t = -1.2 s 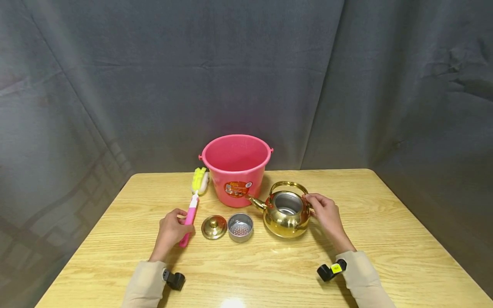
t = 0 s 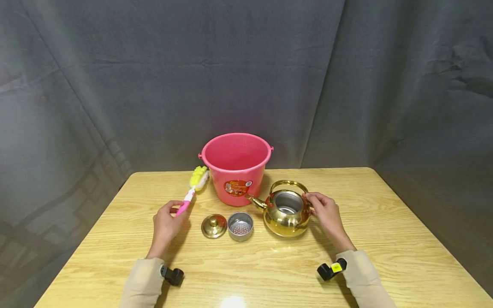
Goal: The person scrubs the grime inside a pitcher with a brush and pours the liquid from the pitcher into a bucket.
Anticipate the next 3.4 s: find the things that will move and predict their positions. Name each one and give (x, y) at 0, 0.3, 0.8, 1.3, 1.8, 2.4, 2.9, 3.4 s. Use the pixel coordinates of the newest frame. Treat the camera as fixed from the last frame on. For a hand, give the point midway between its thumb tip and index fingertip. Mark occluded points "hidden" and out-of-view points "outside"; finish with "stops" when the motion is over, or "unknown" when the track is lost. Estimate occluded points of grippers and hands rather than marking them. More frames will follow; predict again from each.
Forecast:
pink-handled sponge brush: (190, 196) (189, 197) (179, 194) (170, 190) (159, 182) (161, 174) (187, 172) (216, 176)
left hand: (185, 209) (184, 210) (173, 209) (161, 207) (147, 201) (144, 193) (167, 191) (195, 195)

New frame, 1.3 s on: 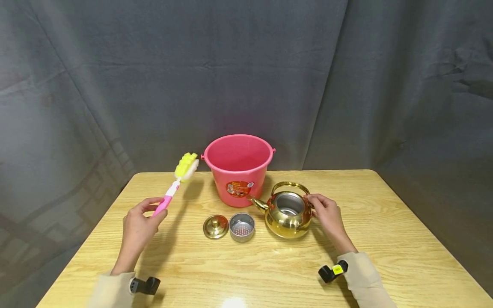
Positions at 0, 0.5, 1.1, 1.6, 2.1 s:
pink-handled sponge brush: (173, 190) (162, 182) (163, 174) (189, 172) (218, 176)
left hand: (163, 207) (150, 201) (147, 193) (170, 191) (197, 195)

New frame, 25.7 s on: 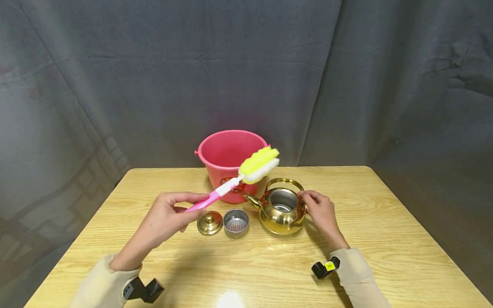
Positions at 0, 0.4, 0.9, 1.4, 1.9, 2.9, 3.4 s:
pink-handled sponge brush: (228, 186) (214, 180) (191, 178) (175, 180) (167, 183) (172, 197) (175, 200)
left hand: (208, 208) (194, 205) (176, 201) (165, 201) (159, 204) (165, 213) (168, 214)

